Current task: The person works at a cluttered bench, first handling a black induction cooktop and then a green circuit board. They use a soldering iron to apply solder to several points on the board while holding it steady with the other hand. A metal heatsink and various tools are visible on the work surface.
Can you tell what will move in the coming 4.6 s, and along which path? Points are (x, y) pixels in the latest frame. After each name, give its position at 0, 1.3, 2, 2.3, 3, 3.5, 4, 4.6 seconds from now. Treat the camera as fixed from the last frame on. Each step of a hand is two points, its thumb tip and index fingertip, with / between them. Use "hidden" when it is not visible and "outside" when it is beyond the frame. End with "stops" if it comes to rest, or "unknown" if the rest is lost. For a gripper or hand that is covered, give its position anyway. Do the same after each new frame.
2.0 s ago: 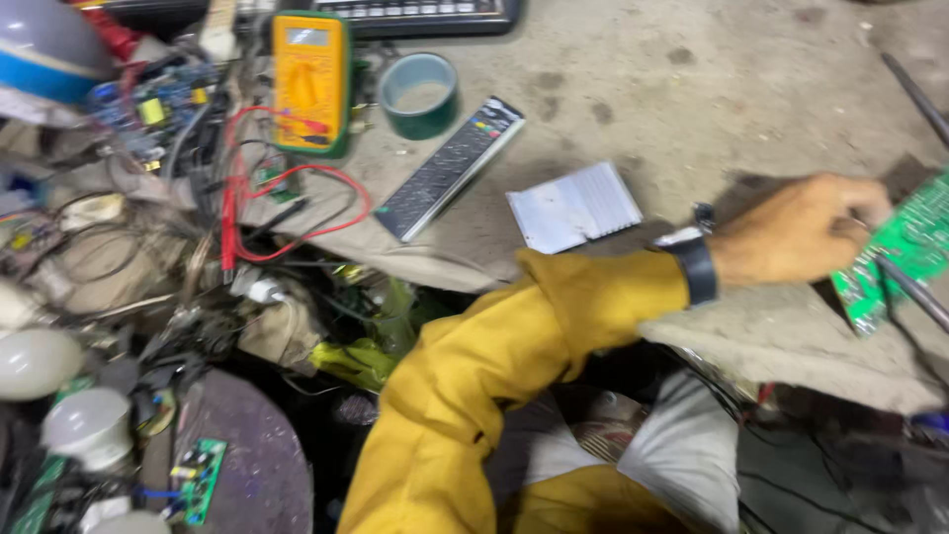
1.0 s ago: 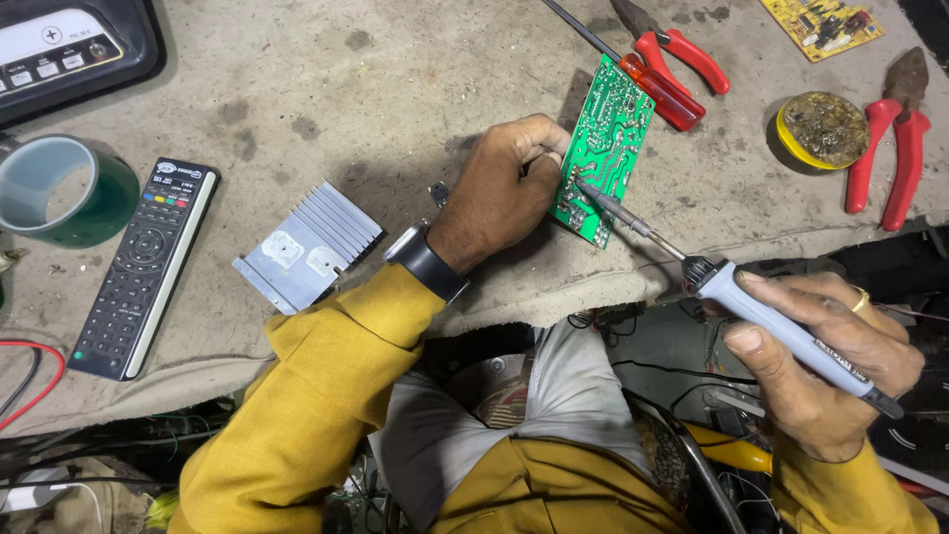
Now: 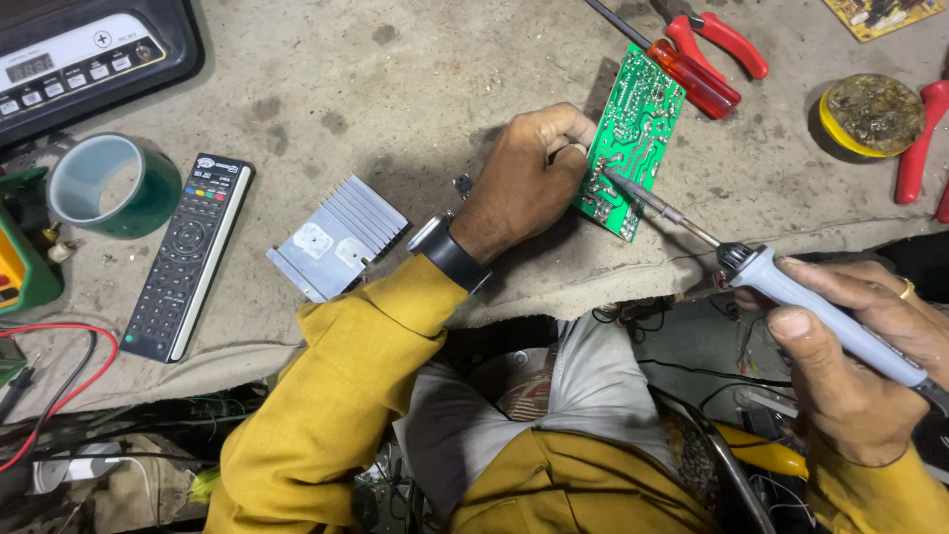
green circuit board: (630, 141) (631, 141) (630, 142) (630, 143) (633, 134) (619, 133) (576, 129) (584, 127)
soldering iron with grey handle: (756, 271) (765, 260) (762, 262) (759, 263) (775, 266) (728, 267) (685, 251) (692, 245)
left hand: (574, 153)/(593, 153) (577, 153)/(599, 150) (578, 154)/(598, 154) (585, 152)/(601, 152) (589, 154)/(603, 163) (588, 134)/(609, 135) (531, 146)/(564, 139) (542, 134)/(572, 128)
right hand: (769, 306)/(788, 272) (770, 296)/(795, 249) (772, 298)/(795, 253) (776, 299)/(794, 255) (831, 303)/(794, 266) (782, 307)/(748, 271) (705, 290)/(705, 258) (739, 278)/(715, 247)

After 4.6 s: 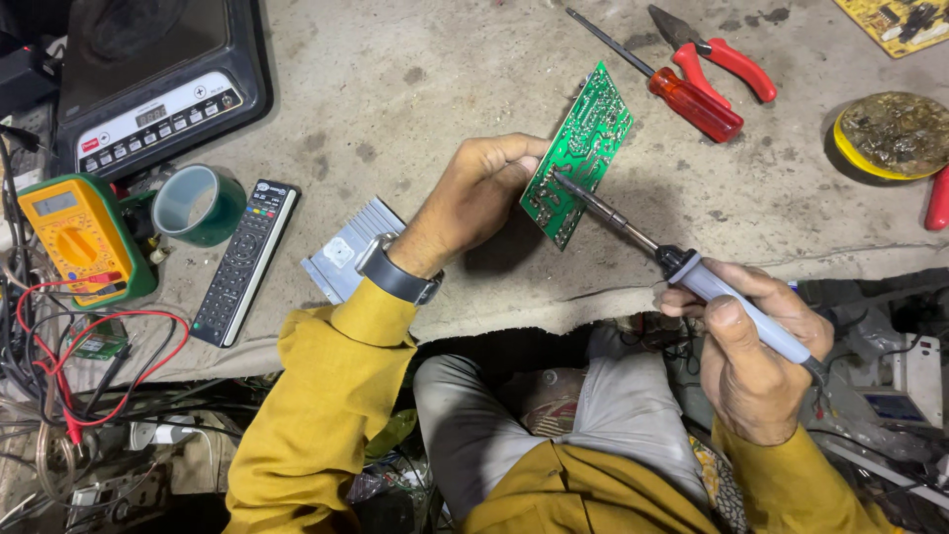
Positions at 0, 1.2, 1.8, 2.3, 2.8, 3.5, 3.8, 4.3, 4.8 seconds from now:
green circuit board: (578, 154) (568, 166) (564, 170) (570, 170) (573, 170) (563, 173) stops
soldering iron with grey handle: (685, 268) (671, 282) (722, 289) outside outside (718, 269) (704, 273) (693, 288) (682, 286)
left hand: (539, 161)/(567, 155) (530, 192)/(538, 212) (524, 195)/(554, 185) (506, 194)/(541, 174) (519, 189)/(547, 183) (522, 218)/(562, 191) (524, 216)/(559, 195) (530, 214)/(559, 200) (542, 218)/(554, 213)
right hand: (728, 303)/(713, 272) (732, 306)/(694, 285) (798, 325)/(750, 294) outside outside (756, 289)/(739, 278) (742, 291)/(723, 280) (742, 299)/(714, 299) (729, 301)/(706, 300)

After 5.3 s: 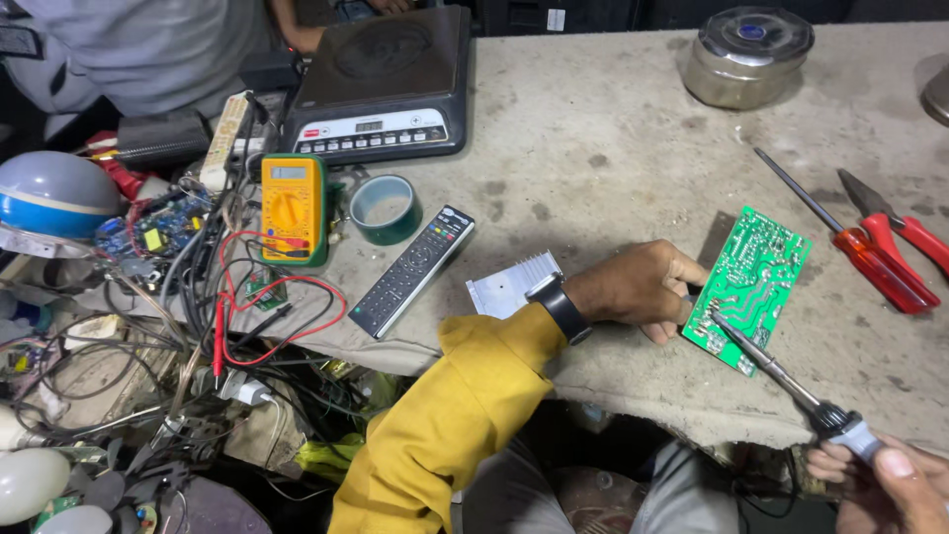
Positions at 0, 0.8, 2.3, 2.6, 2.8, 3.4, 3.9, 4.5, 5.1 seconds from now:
green circuit board: (746, 289) (744, 295) (752, 299) (756, 299) (756, 298) (755, 300) (753, 300) (762, 302) (775, 313)
soldering iron with grey handle: (842, 427) (834, 435) (834, 445) (831, 447) (827, 447) (838, 451) (840, 446) (832, 431) (828, 447)
left hand: (691, 318)/(723, 295) (692, 295)/(727, 292) (700, 303)/(725, 305) (695, 303)/(723, 304) (695, 304)/(726, 304) (703, 303)/(724, 306) (702, 301)/(724, 303) (721, 277)/(740, 282) (725, 292)/(759, 302)
right hand: (891, 457)/(845, 439) (878, 472)/(835, 451) (904, 483)/(852, 465) (896, 483)/(852, 475) (883, 485)/(841, 476) (897, 495)/(858, 470) (898, 490)/(860, 475) (888, 474)/(851, 447) (877, 497)/(848, 454)

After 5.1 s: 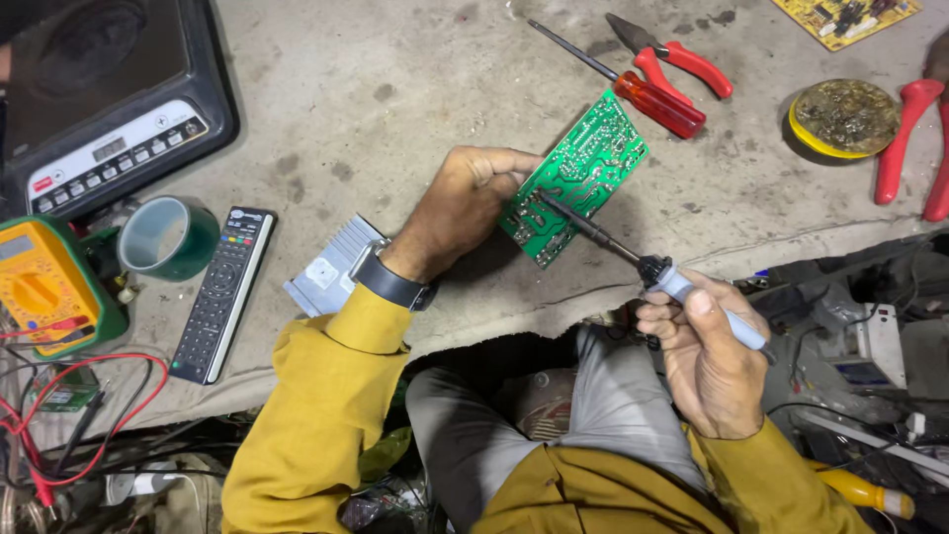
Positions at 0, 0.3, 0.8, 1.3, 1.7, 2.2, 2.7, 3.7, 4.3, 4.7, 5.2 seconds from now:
green circuit board: (575, 177) (576, 178) (577, 179) (574, 173) (574, 166) (580, 164) (579, 165) (586, 162) (608, 182) (597, 191) (597, 191)
soldering iron with grey handle: (664, 276) (664, 281) (672, 279) (662, 292) (662, 294) (675, 292) (676, 285) (705, 291) (709, 276) (868, 267) outside
black four-pin bridge rectifier: hidden hidden hidden hidden hidden hidden hidden hidden hidden (521, 155) (497, 192)
left hand: (527, 176)/(560, 172) (527, 175)/(559, 170) (522, 177)/(551, 175) (521, 197)/(554, 159) (530, 192)/(559, 157) (533, 192)/(570, 149) (525, 191)/(564, 159) (543, 185)/(581, 142) (540, 201)/(564, 177) (522, 165)/(530, 156) (495, 186)/(504, 183)
right hand: (706, 301)/(682, 274) (708, 305)/(680, 277) (727, 296)/(686, 280) (699, 311)/(671, 300) (694, 316)/(672, 306) (705, 314)/(683, 297) (713, 309)/(693, 281) (711, 331)/(734, 285) (718, 313)/(741, 274) (904, 320)/(897, 292) outside

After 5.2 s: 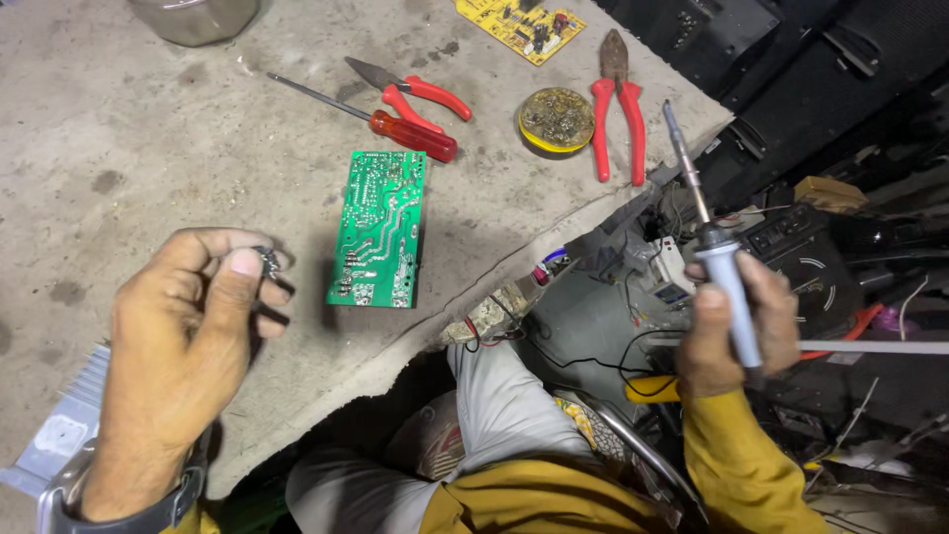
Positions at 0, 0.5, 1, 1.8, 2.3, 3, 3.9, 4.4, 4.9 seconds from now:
soldering iron with grey handle: (716, 249) (815, 274) hidden hidden hidden hidden hidden hidden hidden
black four-pin bridge rectifier: (267, 263) (131, 371) (108, 409) (173, 458) outside outside hidden hidden hidden
small black transistor: hidden (233, 294) (233, 294) (256, 267) (348, 439) (255, 514) hidden hidden hidden
left hand: (260, 258)/(274, 251) (169, 338)/(172, 313) (114, 425)/(97, 386) (178, 478)/(163, 444) outside outside outside outside outside
right hand: (710, 285)/(739, 257) (870, 290)/(834, 284) (638, 225)/(628, 242) (283, 260)/(278, 233) (368, 426)/(351, 415) (278, 505)/(255, 488) (300, 484)/(290, 484) unknown

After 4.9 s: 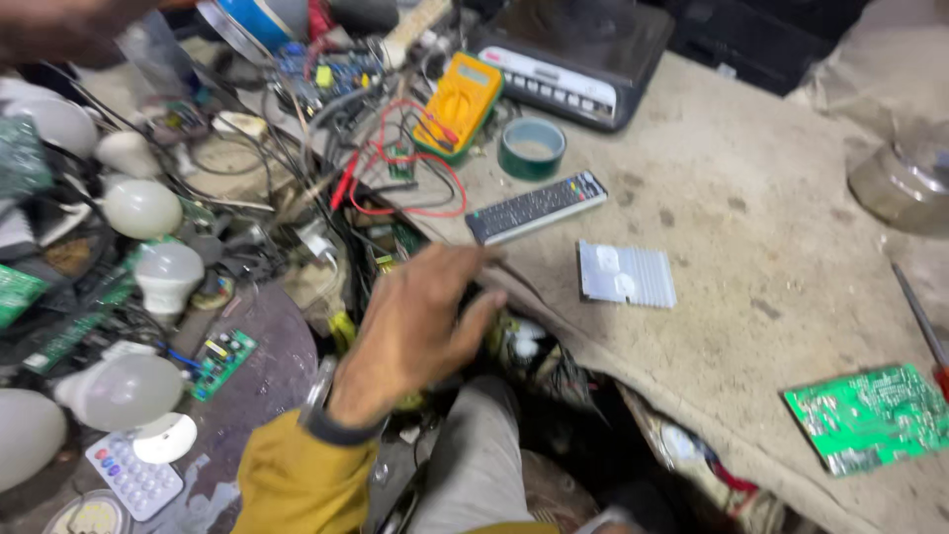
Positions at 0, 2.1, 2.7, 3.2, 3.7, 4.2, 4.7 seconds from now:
green circuit board: (872, 417) outside hidden hidden outside outside hidden
finned aluminium heatsink: (626, 274) (599, 312) (742, 404) (862, 426) outside outside hidden
red-handled screwdriver: (931, 349) (931, 349) (931, 349) (931, 349) (931, 349) outside (933, 430)
left hand: (500, 299)/(494, 254) (576, 349)/(569, 230) (715, 437)/(724, 300) (742, 454)/(782, 341) (569, 323)/(565, 310) (547, 297)/(544, 289) (571, 289)/(570, 276)
right hand: outside/(583, 533) outside (892, 494)/(934, 506) (809, 495)/(847, 492) unknown

